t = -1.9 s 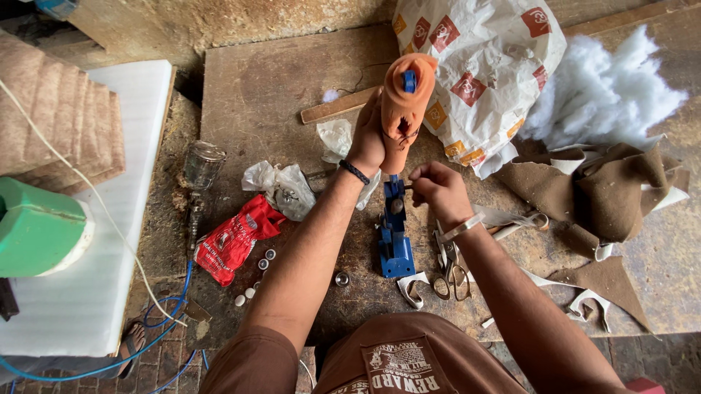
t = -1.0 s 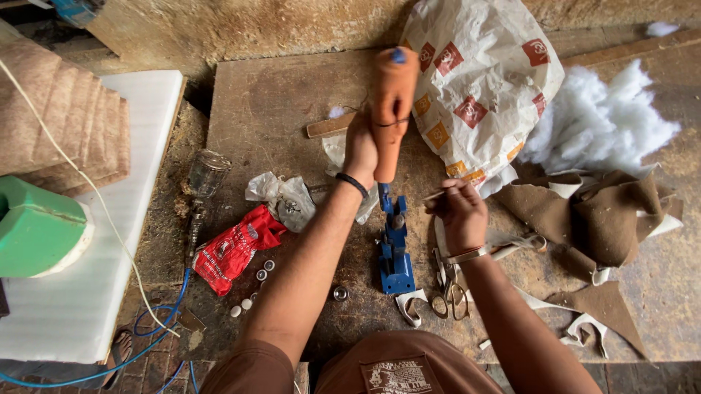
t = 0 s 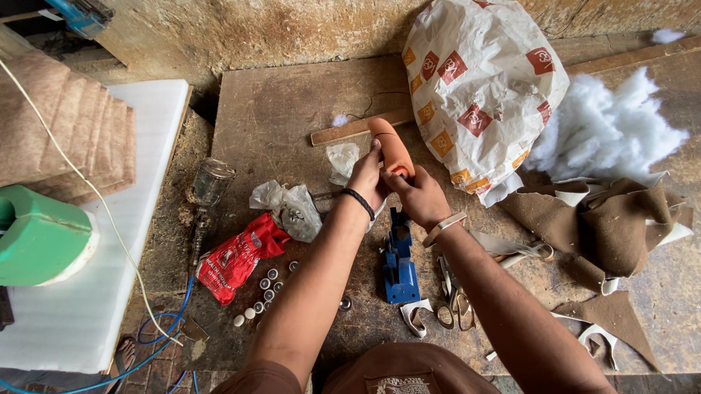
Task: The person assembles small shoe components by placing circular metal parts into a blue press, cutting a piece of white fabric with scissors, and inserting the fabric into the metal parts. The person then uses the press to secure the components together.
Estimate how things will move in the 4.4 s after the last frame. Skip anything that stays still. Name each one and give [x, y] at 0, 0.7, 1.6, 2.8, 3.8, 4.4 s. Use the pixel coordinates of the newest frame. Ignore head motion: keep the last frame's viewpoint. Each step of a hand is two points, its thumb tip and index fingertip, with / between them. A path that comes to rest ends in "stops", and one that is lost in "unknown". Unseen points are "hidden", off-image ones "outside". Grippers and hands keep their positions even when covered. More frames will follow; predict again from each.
blue lever handle with orange foam grip: [392, 151] [384, 158] [384, 165] stops
metal pivot bolt: hidden [440, 200] [418, 220] [414, 217] stops
left hand: [373, 140]/[393, 147] [367, 142]/[382, 150] [367, 148]/[380, 157] stops
right hand: [389, 175]/[404, 180] [441, 204]/[438, 196] [434, 218]/[431, 220] [428, 209]/[426, 209] [427, 214]/[432, 217] [425, 210]/[431, 215]

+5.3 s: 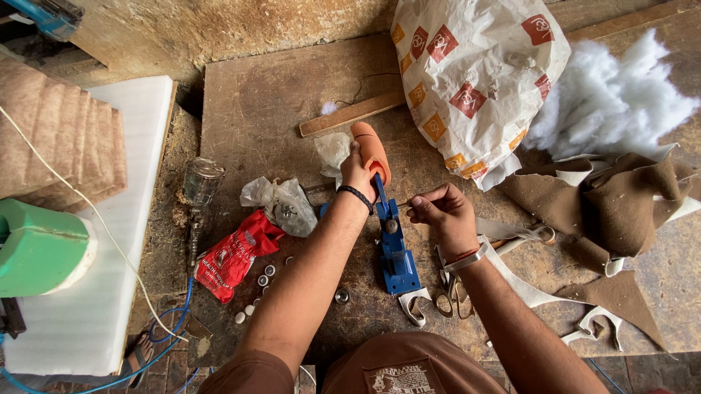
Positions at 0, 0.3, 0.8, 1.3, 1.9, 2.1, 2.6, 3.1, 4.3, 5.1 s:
blue lever handle with orange foam grip: [371, 151] [371, 149] [372, 158] [370, 158] [371, 157] [371, 158] [373, 156] [369, 154] [374, 164] [375, 176]
left hand: [352, 141]/[369, 147] [354, 141]/[371, 150] [354, 148]/[368, 153] [353, 148]/[368, 153] [352, 143]/[366, 148] [353, 148]/[366, 154] [356, 143]/[369, 150] [349, 139]/[366, 147] [357, 154]/[372, 161] [362, 167]/[374, 165]
right hand: [421, 199]/[427, 199] [417, 206]/[424, 203] [419, 204]/[425, 203] [415, 208]/[424, 206] [417, 208]/[425, 206] [417, 207]/[426, 205] [416, 205]/[425, 204] [417, 205]/[425, 204] [418, 206]/[425, 205] [415, 214]/[426, 211]

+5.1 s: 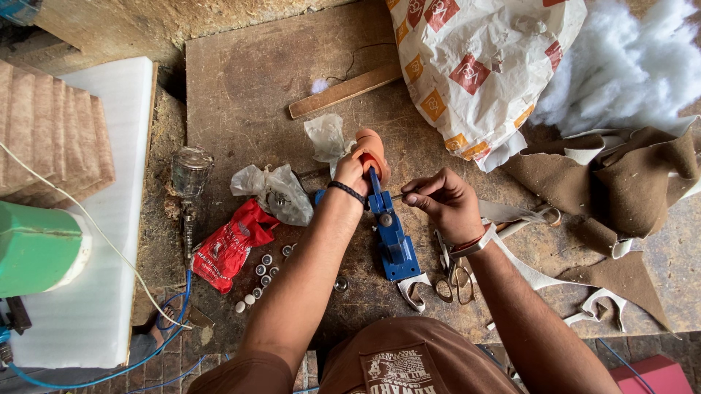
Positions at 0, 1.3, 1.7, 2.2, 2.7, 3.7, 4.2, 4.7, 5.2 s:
blue lever handle with orange foam grip: [371, 155] [368, 157] [371, 155] [370, 156] [351, 157] [340, 177] [333, 186] [316, 231] [307, 238]
blue metal hand press: [394, 241] [394, 241] [394, 241] [394, 241] [395, 247] [384, 258] [384, 261] [378, 266] [378, 258]
metal pivot bolt: [399, 196] [396, 199] [400, 200] [401, 197] [394, 198] [398, 193] [398, 202] [373, 223] [373, 225]
left hand: [357, 146]/[369, 144] [358, 153]/[370, 152] [357, 150]/[371, 152] [354, 153]/[371, 152] [334, 157]/[348, 151] [321, 175]/[340, 169] [380, 169]/[374, 170] [356, 202]/[354, 207] [355, 207]/[348, 211]
right hand: [412, 198]/[424, 194] [410, 198]/[416, 196] [415, 198]/[418, 196] [415, 192]/[417, 195] [398, 189]/[402, 190] [379, 233]/[390, 182] [379, 241]/[391, 188] [366, 265]/[366, 205] [369, 268]/[371, 202]

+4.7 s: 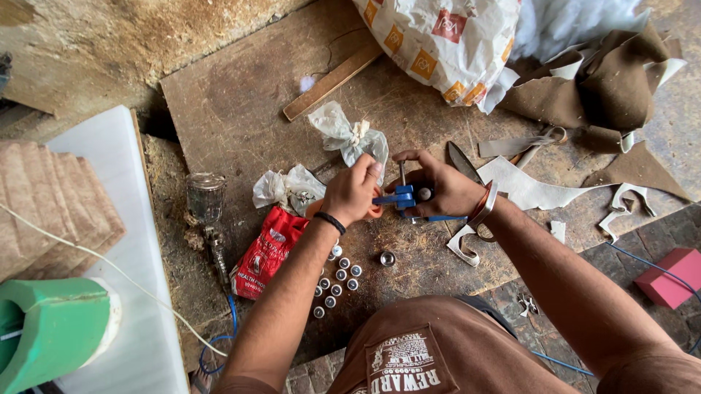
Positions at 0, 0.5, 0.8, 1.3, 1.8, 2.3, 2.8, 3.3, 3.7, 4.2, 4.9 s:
blue lever handle with orange foam grip: [345, 205] [340, 213] [340, 215] [332, 215] [334, 213] [334, 213] [335, 212] [314, 205] [307, 206] [308, 210] [299, 204]
metal pivot bolt: [402, 173] [402, 176] [402, 179] [400, 179] [399, 182] [398, 184] [398, 184] [398, 185] [395, 186] [389, 182] [381, 180]
left hand: [377, 163]/[375, 172] [377, 169]/[370, 176] [379, 169]/[373, 177] [373, 170]/[365, 177] [375, 169]/[368, 176] [374, 169]/[369, 175] [377, 166]/[370, 173] [379, 163]/[365, 168] [377, 162]/[360, 167] [370, 161]/[354, 166] [369, 158]/[349, 159]
right hand: [408, 214]/[390, 159] [412, 216]/[393, 156] [409, 220]/[394, 160] [410, 220]/[391, 160] [400, 170]/[392, 165] [398, 173]/[394, 171] [396, 174]/[395, 173] [392, 174]/[394, 174] [390, 178]/[396, 174] [386, 171]/[386, 170] [380, 170]/[378, 168]

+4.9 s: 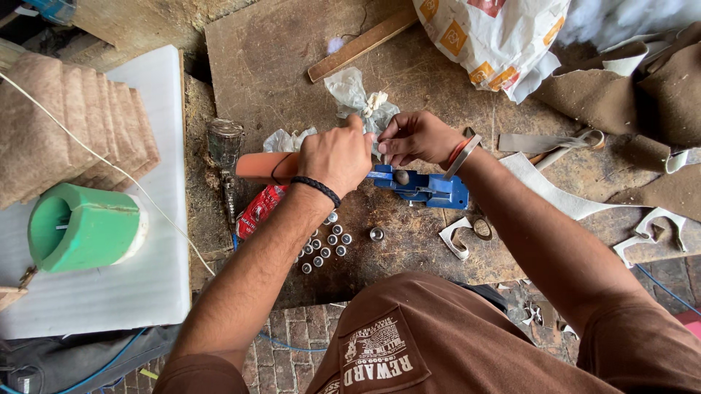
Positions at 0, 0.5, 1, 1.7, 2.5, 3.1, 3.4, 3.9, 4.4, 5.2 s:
blue lever handle with orange foam grip: [294, 167] [293, 163] [294, 162] [303, 168] [348, 185] [335, 181] [334, 182] [337, 188] [338, 190] [337, 185]
blue metal hand press: [422, 187] [422, 187] [422, 187] [422, 187] [422, 187] [410, 190] [411, 196] stops
metal pivot bolt: [383, 158] [381, 154] [383, 156] [385, 155] [392, 165] [401, 175] [399, 179] [399, 180] [397, 174] [396, 181]
left hand: [370, 133]/[352, 130] [367, 130]/[349, 128] [367, 132]/[350, 129] [363, 135]/[353, 138] [368, 147]/[365, 155] [372, 158]/[368, 164] [376, 163]/[369, 168] [371, 160]/[367, 168] stops
right hand: [384, 147]/[384, 144] [382, 144]/[379, 141] [380, 145]/[389, 143] [385, 148]/[376, 143] [394, 154]/[392, 146] [406, 168]/[402, 161] [406, 171]/[403, 165] [404, 171]/[404, 164] [398, 173]/[401, 166] [401, 179]/[403, 174]

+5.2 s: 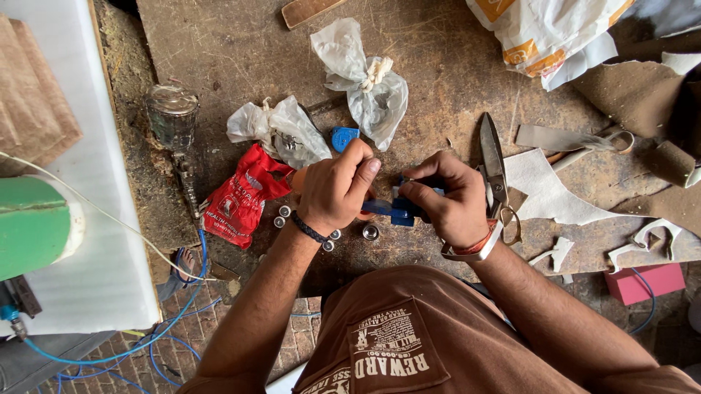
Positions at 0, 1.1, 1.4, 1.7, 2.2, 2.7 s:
blue lever handle with orange foam grip: [331, 190] [360, 153] [357, 150] [354, 143] [348, 135] [349, 132]
blue metal hand press: [418, 206] [423, 179] [414, 173] [414, 170] [413, 165] [413, 163]
metal pivot bolt: [403, 186] [394, 185] [389, 178] [386, 171] [382, 159] [379, 159]
left hand: [375, 161]/[368, 165] [391, 186]/[380, 178] [387, 180]/[381, 167] [392, 175]/[381, 169] [370, 157]/[377, 163] [373, 173]/[379, 174]
right hand: [409, 184]/[412, 178] [401, 191]/[414, 152] [397, 182]/[411, 143] [398, 173]/[408, 138] [395, 165]/[406, 129] [394, 165]/[407, 132]

